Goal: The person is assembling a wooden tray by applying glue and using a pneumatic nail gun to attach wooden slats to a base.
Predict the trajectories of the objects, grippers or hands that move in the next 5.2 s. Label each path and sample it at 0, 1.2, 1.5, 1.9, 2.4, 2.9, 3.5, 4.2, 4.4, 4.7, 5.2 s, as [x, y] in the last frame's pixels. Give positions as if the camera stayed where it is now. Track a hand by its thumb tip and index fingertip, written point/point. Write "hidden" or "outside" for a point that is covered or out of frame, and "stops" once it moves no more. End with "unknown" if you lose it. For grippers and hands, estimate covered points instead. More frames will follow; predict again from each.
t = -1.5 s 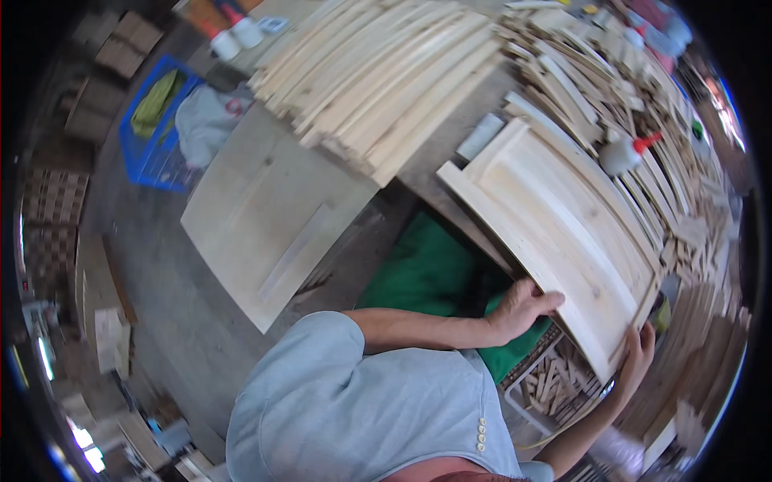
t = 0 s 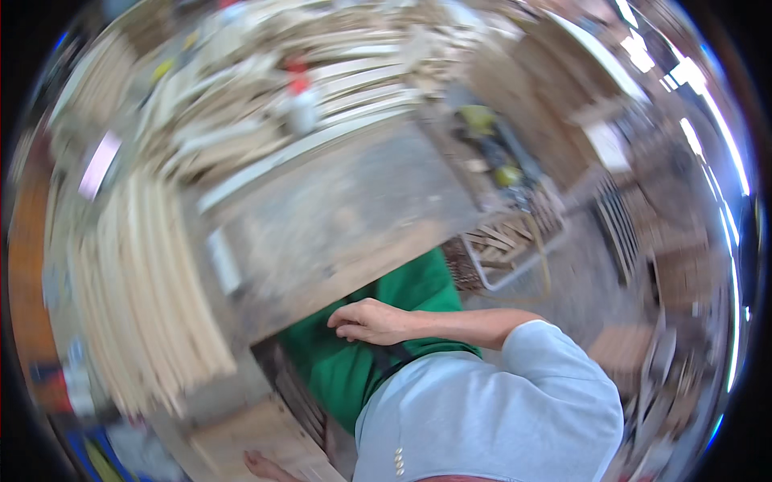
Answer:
assembled wooden tray: [253, 443] hidden hidden [238, 449] stops
knotted wooden base board: hidden [606, 63] [486, 6] [314, 198] [343, 203] [345, 212] stops
white glue bottle with red nozzle: [302, 108] [302, 108] [302, 108] [302, 108] [302, 108] [302, 108] [302, 108] [316, 90] [375, 162] [367, 199] [316, 117]
left hand: [251, 452]/[244, 454] [555, 25]/[546, 19] outside [169, 286]/[158, 260] [240, 275]/[221, 255] [266, 307]/[245, 277] [279, 296]/[258, 269] [329, 103]/[295, 83] [374, 186]/[333, 148] [376, 235]/[325, 199] [279, 313]/[259, 291]
right hand: [342, 327]/[336, 323] [604, 83]/[592, 65] [599, 85]/[562, 68] [444, 203]/[426, 202] [456, 211]/[447, 234] [451, 220]/[441, 237] [458, 220]/[447, 222] [424, 211]/[409, 207] [412, 172]/[379, 171] [394, 189]/[363, 185] [331, 114]/[325, 100]

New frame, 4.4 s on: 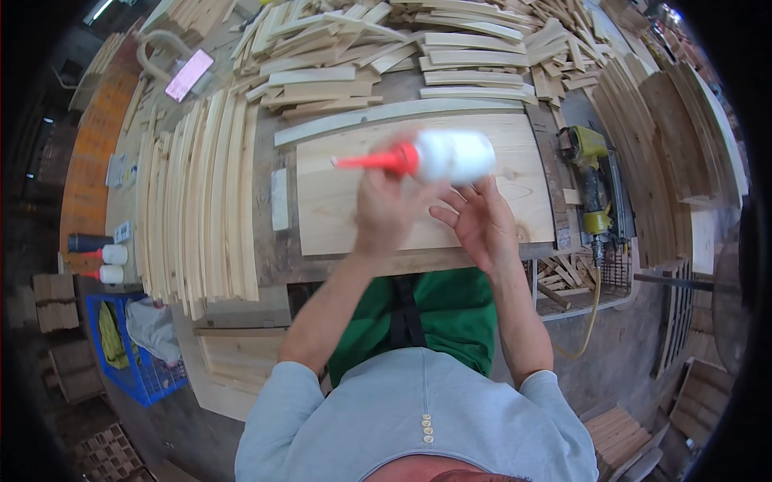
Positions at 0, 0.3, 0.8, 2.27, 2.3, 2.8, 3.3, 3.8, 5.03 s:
white glue bottle with red nozzle: [446, 158] [432, 192] [408, 93] [389, 86] [396, 86] [494, 87] [574, 104] [593, 148] [347, 104]
left hand: [442, 181]/[410, 130] [430, 229]/[392, 178] [320, 265]/[308, 239] [320, 262]/[310, 241] [319, 262]/[309, 241] [312, 263]/[303, 240] [307, 262]/[298, 239] [305, 257]/[296, 236] [306, 257]/[294, 225]
right hand: [488, 178]/[458, 164] [461, 191]/[435, 174] [415, 94]/[417, 76] [377, 88]/[391, 68] [384, 87]/[399, 67] [491, 85]/[504, 68] [569, 99]/[583, 92] [594, 142]/[608, 140] [329, 112]/[352, 89]

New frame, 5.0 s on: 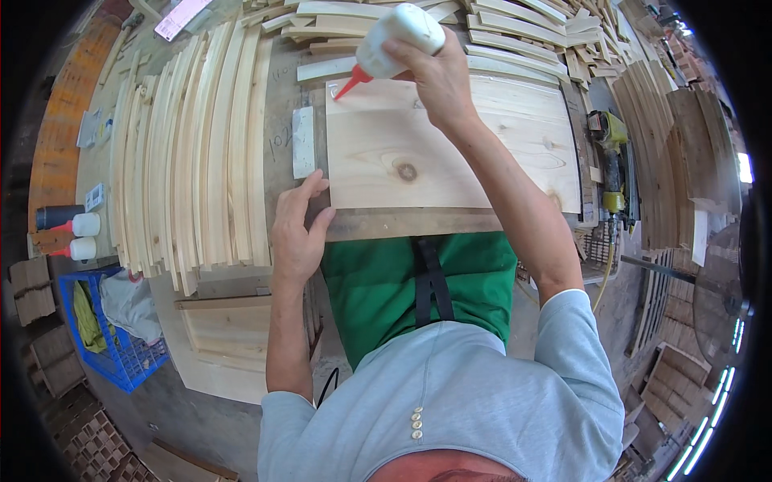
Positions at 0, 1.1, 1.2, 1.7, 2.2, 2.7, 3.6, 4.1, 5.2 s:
white glue bottle with red nozzle: [396, 43] [514, 179] [550, 190] [630, 221] [561, 175] [456, 14] [454, 24] stops
left hand: [328, 211]/[318, 172] [320, 208]/[312, 171] [315, 209]/[308, 173] [309, 206]/[297, 173] [526, 216]/[521, 155] [461, 23]/outside [219, 111]/[195, 95] [209, 142]/[187, 133] [173, 145]/[164, 136]
right hand: [388, 45]/[409, 29] [494, 196]/[526, 147] [536, 204]/[567, 164] [627, 227]/[645, 212] [584, 180]/[560, 155] [532, 212]/[517, 194] [505, 285]/[498, 284] [531, 290]/[523, 288] [519, 247]/[511, 241]

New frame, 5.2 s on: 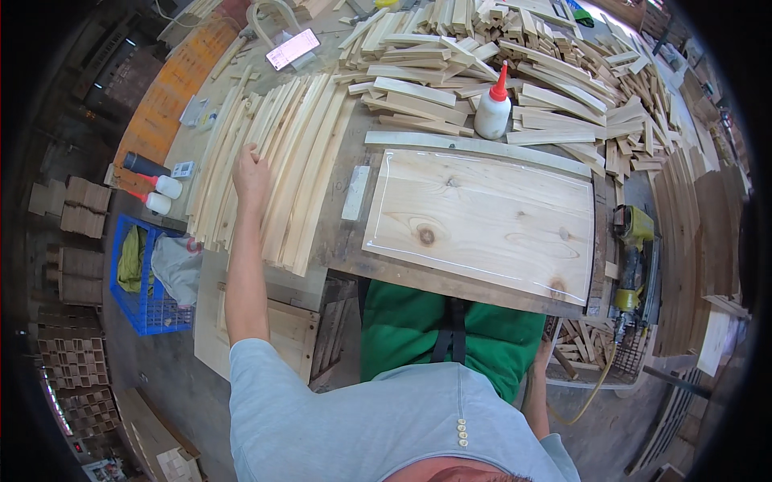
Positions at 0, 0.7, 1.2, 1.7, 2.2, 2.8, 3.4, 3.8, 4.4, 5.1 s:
long wooden slat with knot: [256, 154] [268, 176] [424, 216] [457, 224] [454, 235] [457, 224] [363, 144] [406, 192] [429, 197] [438, 294]
left hand: [261, 160]/[256, 149] [265, 195]/[263, 179] [399, 223]/[419, 210] [457, 229]/[484, 219] [462, 229]/[472, 224] [471, 244]/[486, 219] [372, 71]/[382, 77] [376, 153]/[384, 148] [411, 178]/[411, 163] [316, 246]/[308, 231]
right hand: [539, 336]/[534, 330] [533, 350]/[534, 346] [565, 229]/[556, 214] [592, 255]/[585, 244] [599, 255]/[589, 249] [607, 253]/[589, 244] [551, 271]/[532, 261] [532, 264]/[523, 254] [567, 257]/[558, 248] [575, 317]/[573, 309]

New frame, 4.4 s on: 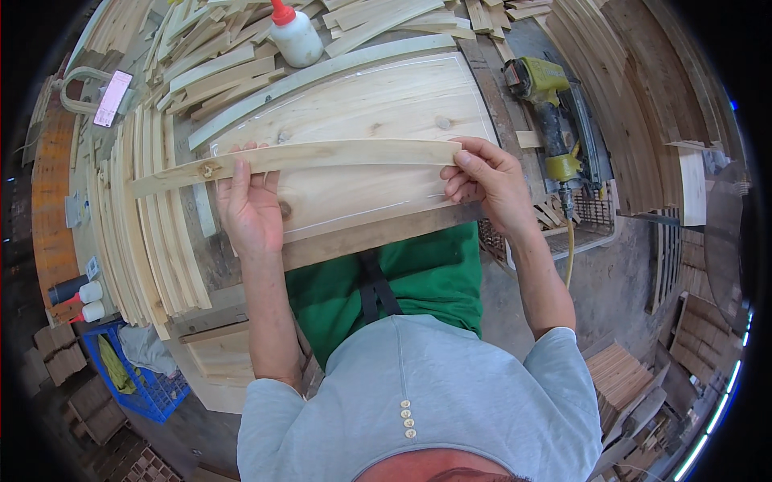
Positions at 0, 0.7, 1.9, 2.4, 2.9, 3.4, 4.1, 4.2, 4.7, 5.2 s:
long wooden slat with knot: [289, 157] [352, 243] [358, 230] stops
long brownish wooden slat: hidden hidden [143, 231] [228, 189] [298, 198] [308, 190] [343, 220] [363, 228] [454, 284] [455, 282]
left hand: [236, 164]/[233, 146] [206, 275]/[196, 263] [147, 248]/[128, 236] [198, 253]/[182, 226] [250, 249]/[253, 207] [253, 223]/[256, 192] [284, 242]/[291, 215] [302, 247]/[315, 221] [384, 294]/[425, 276] [384, 293]/[422, 275]
right hand: [461, 152]/[448, 144] [508, 210]/[503, 201] [513, 175]/[504, 163] [414, 126]/[399, 121] [445, 128]/[430, 113] [461, 147]/[450, 134] [493, 177]/[490, 178] [507, 197]/[503, 197] [554, 279]/[558, 253] [550, 279]/[555, 250]

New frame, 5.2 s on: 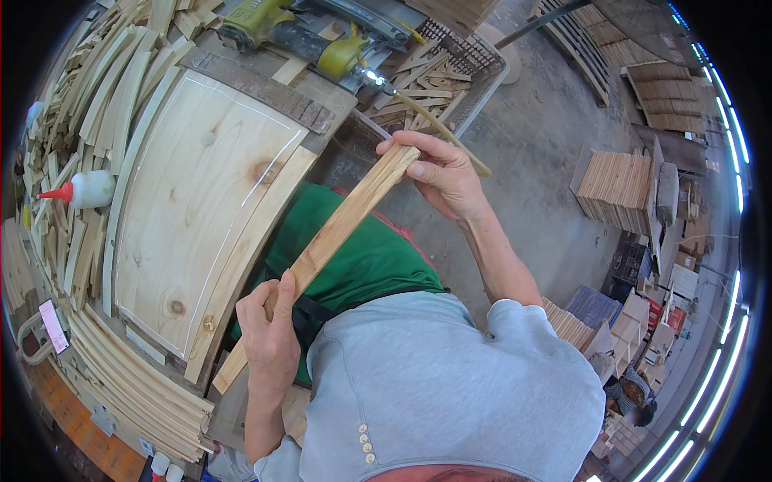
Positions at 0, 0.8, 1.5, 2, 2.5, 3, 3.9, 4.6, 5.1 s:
long brownish wooden slat: [316, 255] [326, 255] [342, 229] [427, 99] hidden hidden hidden hidden hidden
long pale wooden slat: hidden hidden hidden hidden hidden [133, 384] [123, 337] [168, 239] [135, 192]
left hand: [284, 308]/[288, 272] [298, 302]/[310, 261] [313, 297]/[306, 266] [336, 261]/[324, 225] [160, 357]/[151, 342] [118, 367]/[109, 372] [124, 364]/[126, 353] [177, 225]/[161, 205] [144, 189]/[137, 174]
right hand: [415, 167]/[397, 135] [412, 154]/[397, 131] [393, 167]/[383, 167] [400, 133]/[396, 133] [346, 199]/[346, 197] [364, 184]/[354, 183] [204, 197]/[200, 198] [251, 72]/[247, 72] [285, 47]/[278, 52]

